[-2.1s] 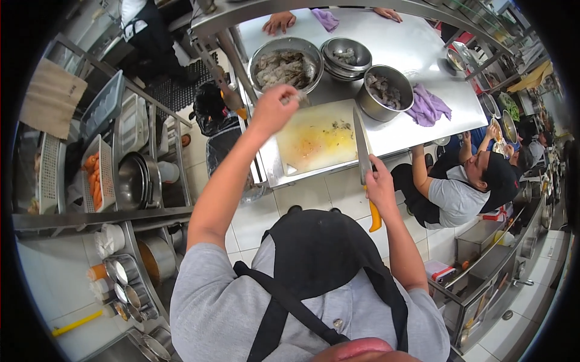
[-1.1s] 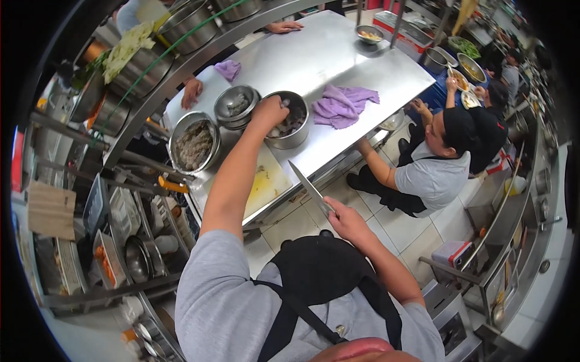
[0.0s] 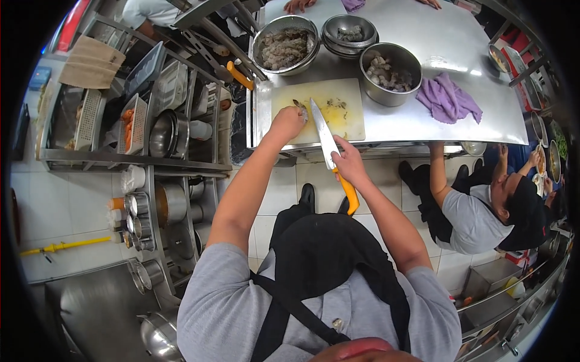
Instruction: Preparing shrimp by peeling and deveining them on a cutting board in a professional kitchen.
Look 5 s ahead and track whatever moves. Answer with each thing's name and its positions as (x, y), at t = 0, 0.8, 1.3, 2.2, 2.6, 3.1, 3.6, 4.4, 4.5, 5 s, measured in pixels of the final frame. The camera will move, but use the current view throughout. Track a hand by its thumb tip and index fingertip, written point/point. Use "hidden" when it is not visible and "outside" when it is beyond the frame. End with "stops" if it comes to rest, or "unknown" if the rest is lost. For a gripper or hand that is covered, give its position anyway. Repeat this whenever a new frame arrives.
chef's knife with yellow handle: (332, 157) (325, 151) (324, 156) (349, 186) (350, 183) (344, 177) (335, 164) (343, 152) (344, 152) (332, 163)
right hand: (331, 155)/(330, 138) (324, 149)/(324, 133) (323, 154)/(323, 137) (349, 188)/(347, 168) (348, 183)/(351, 165) (342, 176)/(347, 158) (337, 161)/(336, 142) (345, 155)/(344, 138) (344, 156)/(344, 140) (335, 161)/(336, 144)

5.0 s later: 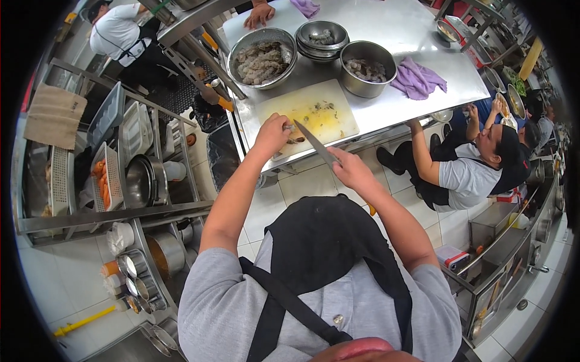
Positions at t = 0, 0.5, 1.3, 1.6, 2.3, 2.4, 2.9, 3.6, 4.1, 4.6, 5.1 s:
chef's knife with yellow handle: (333, 163) (333, 155) (354, 168) (360, 176) (333, 152) (334, 154) (324, 147) (327, 153) (323, 148) (317, 146) (311, 144)
raw peeled shrimp: (289, 132) (290, 131) (304, 117) (304, 121) (306, 121) (306, 123) (306, 123) (305, 123) stops
left hand: (287, 131)/(285, 125) (288, 132)/(285, 127) (297, 121)/(295, 113) (298, 130)/(296, 126) (302, 129)/(301, 124) (302, 130)/(301, 124) (302, 132)/(301, 124) (299, 132)/(299, 127) (296, 134)/(297, 129) (297, 138)/(298, 131) (295, 140)/(296, 133)
right hand: (336, 160)/(330, 145) (335, 157)/(330, 141) (355, 172)/(354, 175) (361, 182)/(361, 181) (337, 165)/(331, 143) (338, 166)/(332, 144) (330, 156)/(324, 135) (331, 162)/(325, 142) (328, 157)/(322, 138) (321, 152)/(315, 134) (313, 147)/(307, 130)

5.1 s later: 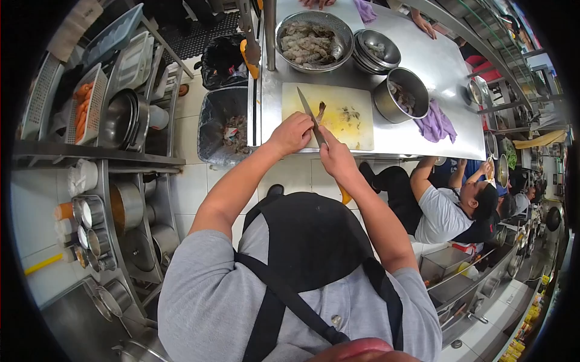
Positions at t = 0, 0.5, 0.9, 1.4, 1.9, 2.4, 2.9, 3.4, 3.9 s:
chef's knife with yellow handle: (322, 142) (318, 142) (326, 161) (327, 149) (355, 164) (355, 174) (362, 177) (341, 169) (327, 150)
raw peeled shrimp: (318, 119) (314, 117) (313, 119) (301, 128) (327, 19) hidden hidden hidden hidden
raw peeled shrimp: hidden hidden hidden hidden hidden hidden (387, 73) (303, 107) (307, 107)
left hand: (306, 132)/(310, 126) (303, 133)/(307, 127) (300, 133)/(301, 128) (298, 133)/(300, 124) (322, 30)/(322, 22) (389, 86)/(389, 83) (384, 75)/(381, 68) (300, 113)/(295, 110) (307, 113)/(302, 111)
right hand: (323, 146)/(322, 127) (320, 149)/(318, 129) (328, 164)/(324, 145) (331, 154)/(328, 136) (357, 168)/(359, 151) (355, 179)/(358, 162) (363, 185)/(364, 167) (345, 172)/(340, 155) (329, 150)/(329, 133)

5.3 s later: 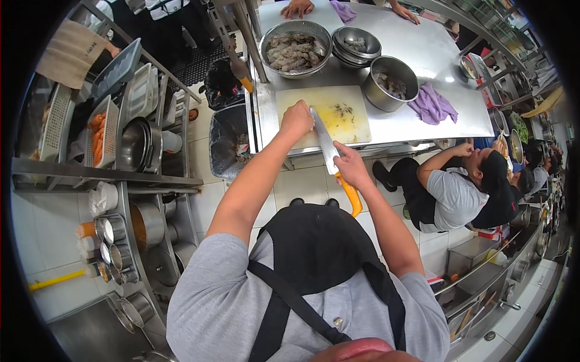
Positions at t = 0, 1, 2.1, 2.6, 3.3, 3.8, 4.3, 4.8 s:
chef's knife with yellow handle: (332, 160) (333, 176) (351, 174) (348, 170) (349, 164) (364, 164) (349, 157) (341, 155)
raw peeled shrimp: (310, 118) (309, 133) (313, 117) (315, 122) (313, 122) (307, 112) (315, 127) (323, 126)
left hand: (308, 116)/(304, 113) (307, 123)/(305, 126) (312, 121)/(310, 113) (312, 129)/(311, 119) (311, 128)/(309, 115) (301, 118)/(301, 109) (307, 131)/(308, 127) (314, 130)/(315, 126)
right hand: (333, 161)/(331, 143) (334, 174)/(331, 156) (352, 174)/(351, 157) (350, 169)/(346, 151) (355, 167)/(353, 150) (366, 165)/(364, 169) (352, 164)/(355, 168) (342, 164)/(345, 159)

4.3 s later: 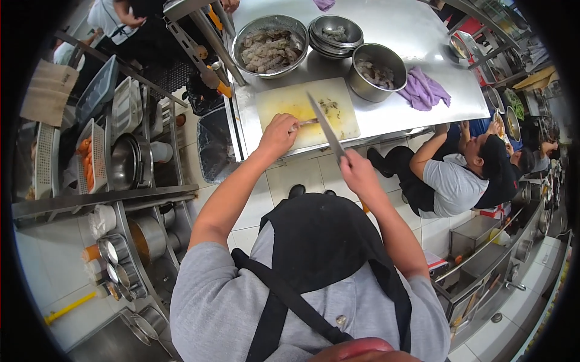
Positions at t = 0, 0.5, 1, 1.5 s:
chef's knife with yellow handle: (339, 152) (331, 150) (324, 158) (319, 147)
right hand: (342, 159)/(346, 163) (332, 160)/(335, 154) (329, 172)/(325, 148) (324, 160)/(319, 138)

